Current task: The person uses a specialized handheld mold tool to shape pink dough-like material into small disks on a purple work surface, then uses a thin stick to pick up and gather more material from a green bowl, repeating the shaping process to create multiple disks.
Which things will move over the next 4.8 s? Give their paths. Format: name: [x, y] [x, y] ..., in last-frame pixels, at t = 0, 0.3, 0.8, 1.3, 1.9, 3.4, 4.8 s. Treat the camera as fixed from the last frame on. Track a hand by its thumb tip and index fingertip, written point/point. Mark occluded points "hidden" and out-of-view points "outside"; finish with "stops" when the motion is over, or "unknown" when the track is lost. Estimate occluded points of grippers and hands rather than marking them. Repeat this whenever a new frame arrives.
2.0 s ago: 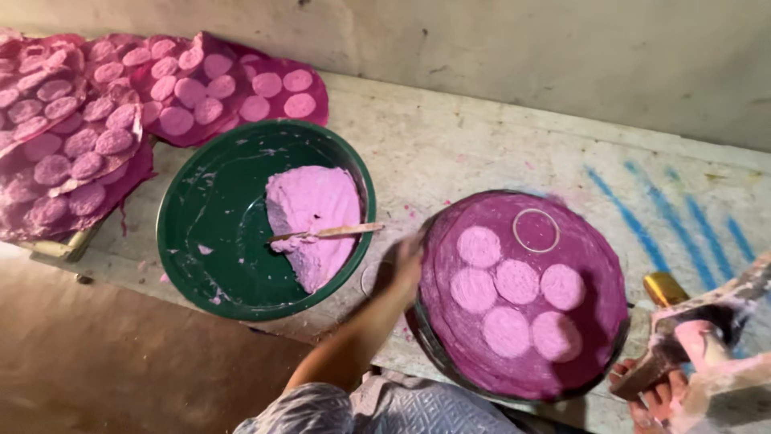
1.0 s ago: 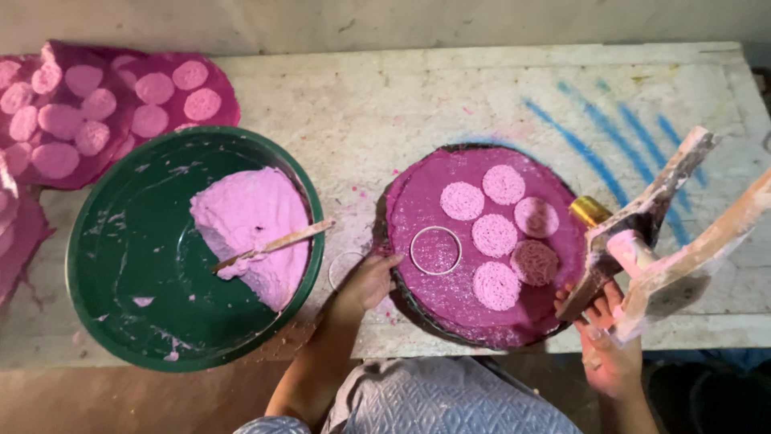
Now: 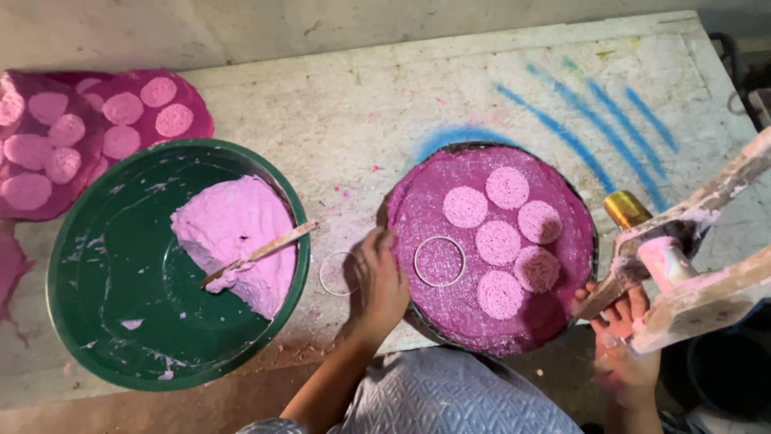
wooden dough press with brass nozzle: [665, 259] [670, 258] [668, 257] [631, 248] [601, 246] [511, 242] [419, 250]
round purple tray with dark rim: [492, 248] [495, 244] [490, 251] [472, 255] [475, 255] [473, 228] [484, 231]
purple mesh sheet with pink disks: [493, 246] [498, 243] [491, 249] [473, 254] [476, 254] [473, 229] [485, 230]
thin white ring: [438, 260] [441, 252] [433, 265] [420, 278] [395, 245] [412, 260] hidden
left hand: [404, 264]/[388, 234] [400, 228]/[385, 210] [386, 251]/[392, 239] [371, 261]/[363, 247] [375, 239]/[370, 234] [390, 288]/[371, 273] [309, 234]/[320, 232]
right hand: [605, 336]/[623, 277] [610, 338]/[631, 275] [609, 333]/[624, 278] [584, 328]/[603, 265] [556, 329]/[576, 281] [584, 252]/[531, 270] [461, 241]/[482, 274]

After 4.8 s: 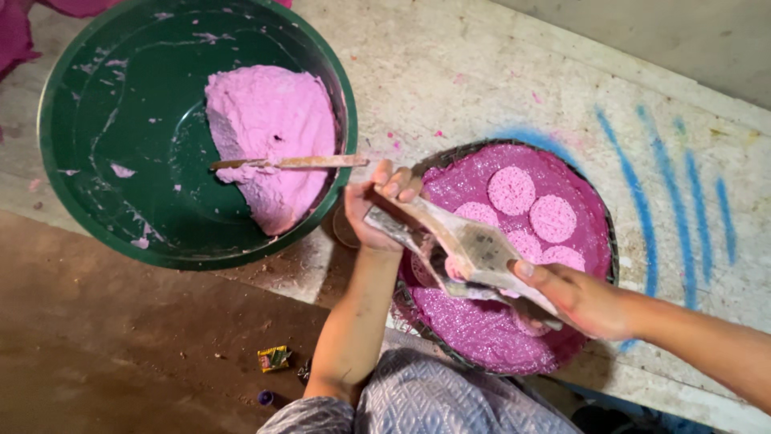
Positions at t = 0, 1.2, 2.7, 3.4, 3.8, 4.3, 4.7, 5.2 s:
wooden dough press with brass nozzle: [470, 253] [468, 237] [533, 312] [528, 307] [507, 309] [516, 301] [537, 297] [741, 347]
thin white ring: hidden [441, 257] [441, 257] [441, 257] [441, 257] [441, 257] [441, 257] [536, 360]
left hand: [364, 182]/[378, 185] [365, 163]/[386, 172] [437, 257]/[468, 275] [437, 270]/[451, 284] [414, 272]/[434, 287] [429, 259]/[450, 278] [440, 270]/[488, 256] [518, 374]/[506, 308]
right hand: [518, 265]/[511, 303] [509, 257]/[499, 263] [595, 340]/[569, 359] [592, 351]/[594, 348] [567, 354]/[557, 349] [583, 339]/[581, 344] [605, 330]/[585, 335] [761, 421]/[704, 382]

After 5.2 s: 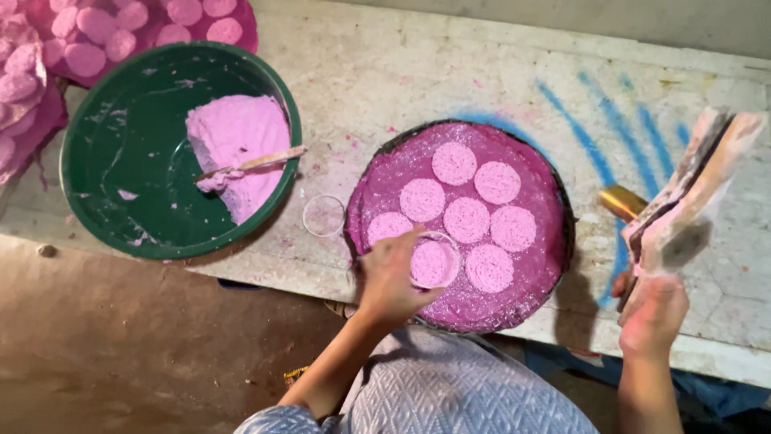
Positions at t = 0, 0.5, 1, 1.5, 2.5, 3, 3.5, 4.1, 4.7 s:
wooden dough press with brass nozzle: [665, 235] [624, 262] [616, 257] [616, 257] [616, 257] [630, 235] [632, 179] [390, 260] [140, 259]
purple mesh sheet with pink disks: [460, 224] [460, 224] [453, 220] [451, 223] [697, 127] [697, 127] [697, 127] [697, 127] hidden
thin white ring: [434, 260] [319, 246] [318, 244] [318, 244] hidden hidden [326, 231] [390, 190] [390, 190]
left hand: [437, 289]/[411, 226] [339, 262]/[296, 235] [368, 198]/[355, 186] [374, 191]/[369, 185] [610, 68]/[595, 58] [337, 207]/[332, 194] [329, 256]/[328, 251] [364, 273]/[371, 235] [166, 244]/[192, 235]
right hand: [667, 285]/[631, 275] [608, 291]/[644, 307] [556, 267]/[563, 258] [536, 212]/[546, 210] outside [618, 272]/[651, 258] [608, 231]/[623, 225] [439, 294]/[430, 266] [69, 231]/[155, 241]

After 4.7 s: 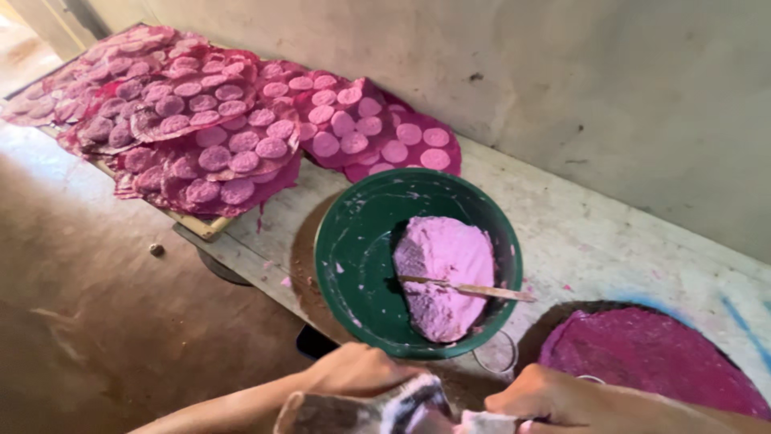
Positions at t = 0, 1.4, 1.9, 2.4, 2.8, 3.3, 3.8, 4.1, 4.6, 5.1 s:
wooden dough press with brass nozzle: [422, 412] [366, 281] [369, 262] [376, 256] [336, 224] [385, 241] [382, 226] [362, 215] [385, 242] [366, 248]
thin wooden stick: [466, 289] [465, 244] [478, 240] [473, 245] [456, 279] [407, 243] [385, 217] [423, 242] [434, 261] [412, 264]
left hand: [408, 387]/[419, 380] [364, 312]/[372, 300] [373, 289]/[380, 277] [372, 290]/[373, 287] [356, 245]/[347, 225] [404, 265]/[396, 224] [388, 234]/[366, 204] [377, 231]/[347, 190] [384, 248]/[381, 213] [384, 264]/[375, 244]
right hand: [519, 433]/outside [502, 266]/[482, 240] [503, 269]/[488, 254] [516, 264]/[498, 247] [486, 293]/[471, 283] [435, 267]/[427, 258] [431, 265]/[407, 228] [452, 283]/[442, 266] [461, 267]/[448, 267] [482, 278]/[464, 257]

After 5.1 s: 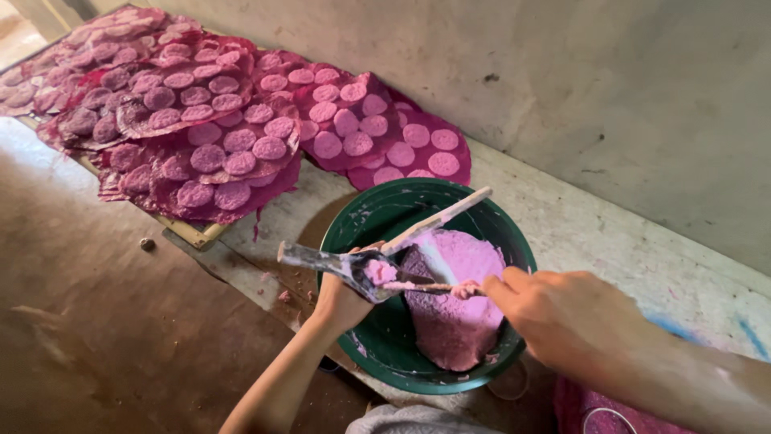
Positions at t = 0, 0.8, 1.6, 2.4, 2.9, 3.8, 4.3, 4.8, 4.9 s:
wooden dough press with brass nozzle: [379, 263] [375, 239] [359, 226] [586, 421] outside [650, 424] [657, 426] [645, 427] [658, 431]
thin wooden stick: [434, 288] [407, 266] hidden [482, 284] stops
left hand: [400, 283]/[390, 260] [384, 246]/[370, 222] [374, 259]/[365, 233] outside/[548, 402] outside [558, 309]/[575, 318] [573, 316]/[589, 325] stops
right hand: [514, 311]/[493, 285] [442, 297]/[426, 267] [466, 291]/[466, 288] outside outside outside outside outside outside

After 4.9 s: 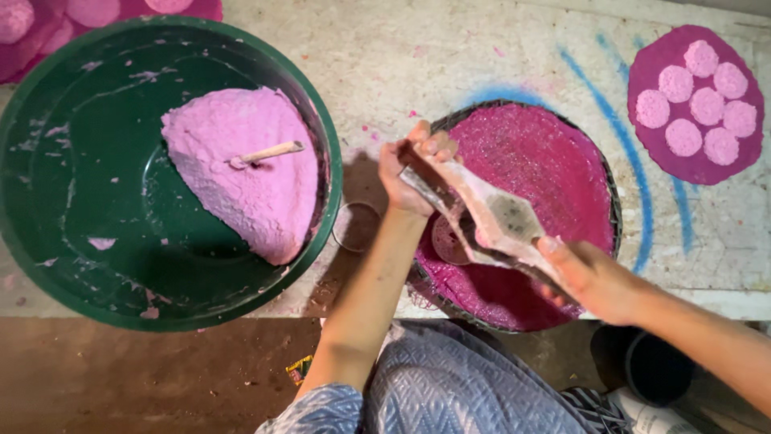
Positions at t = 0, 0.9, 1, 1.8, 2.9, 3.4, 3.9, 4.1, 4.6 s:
wooden dough press with brass nozzle: [496, 224] [572, 212] [587, 212] [600, 222] [496, 173] [476, 173] [490, 168] [497, 163] [510, 147]
thin white ring: [455, 239] [454, 242] [456, 243] [463, 194] stops
left hand: [390, 137]/[413, 140] [456, 271]/[443, 192] [455, 274]/[449, 198] [446, 197]/[445, 156] [386, 111]/[408, 127] [370, 95]/[393, 116] [388, 91]/[406, 110] [396, 78]/[418, 99] [411, 153]/[415, 143]
right hand: [539, 241]/[541, 287] [639, 273]/[562, 249] [649, 276]/[571, 252] [652, 280]/[579, 264] [532, 182]/[549, 215] [511, 182]/[525, 222] [529, 176]/[538, 210] [533, 174]/[537, 194] [545, 174]/[536, 198]

